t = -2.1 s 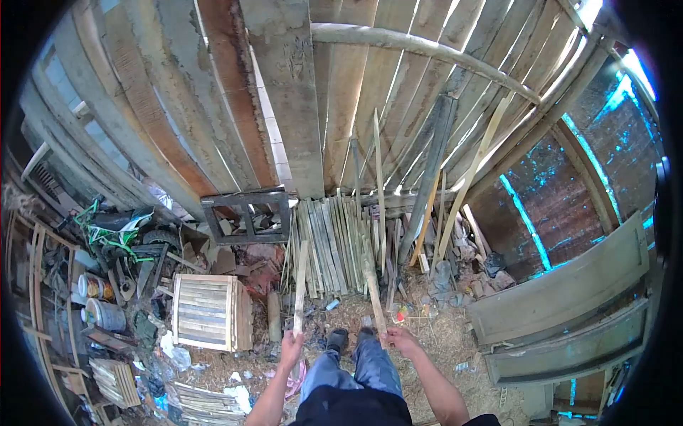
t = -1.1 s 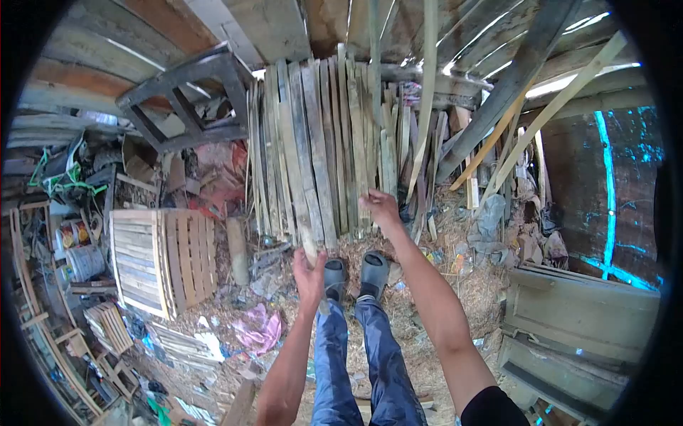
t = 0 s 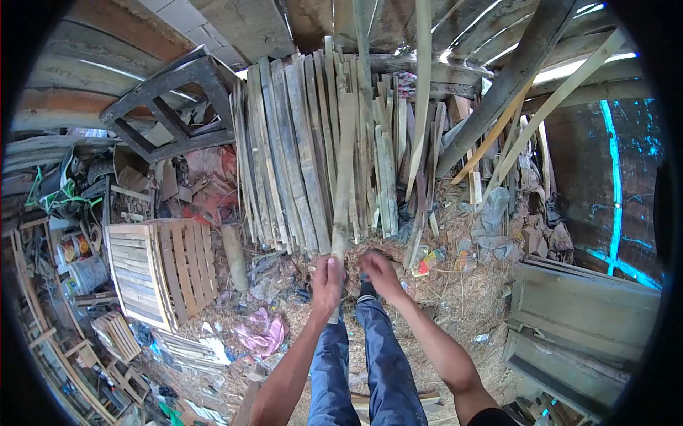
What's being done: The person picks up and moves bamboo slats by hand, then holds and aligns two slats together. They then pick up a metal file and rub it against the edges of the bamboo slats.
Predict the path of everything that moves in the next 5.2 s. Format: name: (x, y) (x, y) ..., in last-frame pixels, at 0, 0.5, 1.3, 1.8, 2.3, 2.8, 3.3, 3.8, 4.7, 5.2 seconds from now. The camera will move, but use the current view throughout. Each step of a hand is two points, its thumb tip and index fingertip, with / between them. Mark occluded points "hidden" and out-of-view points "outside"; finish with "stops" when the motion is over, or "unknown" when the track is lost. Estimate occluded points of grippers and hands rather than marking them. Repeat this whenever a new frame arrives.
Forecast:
pale bamboo slat: (343, 197) (402, 188) (397, 181) hidden hidden hidden hidden hidden hidden hidden
left hand: (332, 259)/(339, 261) (400, 230)/(398, 228) (399, 232)/(396, 222) (346, 292)/(350, 290) outside outside outside outside outside (189, 377)/(190, 376)
right hand: (364, 265)/(361, 258) (398, 273)/(397, 263) (402, 247)/(407, 232) (415, 314)/(420, 295) (446, 369)/(443, 362) (224, 399)/(222, 388) (244, 418)/(249, 419) (170, 397)/(173, 396) (156, 392)/(156, 386) (180, 357)/(181, 354)

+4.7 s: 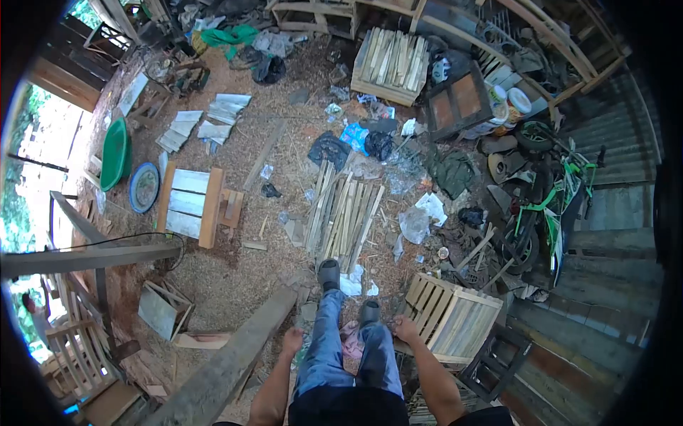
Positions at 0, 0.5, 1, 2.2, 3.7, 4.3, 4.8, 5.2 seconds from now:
flat blue-grey slat: hidden hidden hidden (407, 227) (486, 384) outside outside outside
light brown bamboo slat: (367, 227) (367, 227) (367, 227) (502, 249) (429, 422) outside outside outside
left hand: (301, 330)/(301, 332) (331, 239)/(331, 239) (345, 246)/(340, 243) (383, 260)/(378, 258) (477, 370)/(474, 359) (430, 424)/(431, 415) outside outside
right hand: (392, 323)/(394, 319) (362, 250)/(364, 251) (347, 250)/(353, 250) (484, 303)/(481, 300) (398, 423)/(401, 419) outside outside outside

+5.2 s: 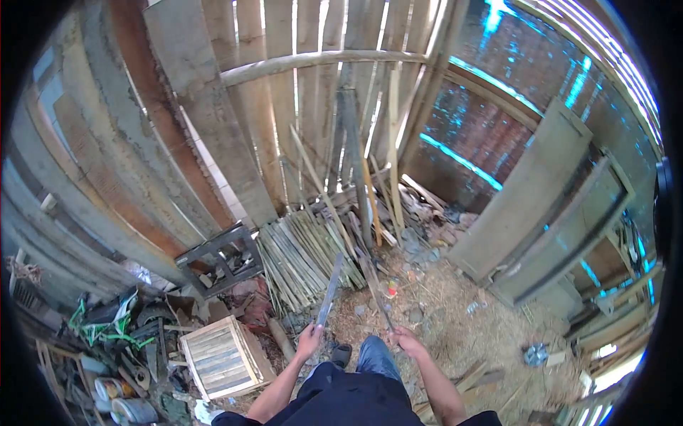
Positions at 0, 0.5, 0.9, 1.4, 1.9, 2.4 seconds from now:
flat blue-grey slat: (330, 292) (308, 291) (309, 264) (304, 267) (312, 269) (309, 260)
light brown bamboo slat: (376, 293) (351, 267) (330, 247) (319, 250) (318, 250) hidden
left hand: (321, 326)/(321, 330) (317, 319)/(319, 325) (323, 287)/(327, 292) (317, 287)/(321, 290) (324, 288)/(328, 292) (323, 279)/(325, 281)
right hand: (391, 334)/(387, 330) (375, 293)/(372, 291) (350, 266)/(348, 265) (332, 269)/(332, 263) (336, 272)/(332, 264) (342, 279)/(341, 276)

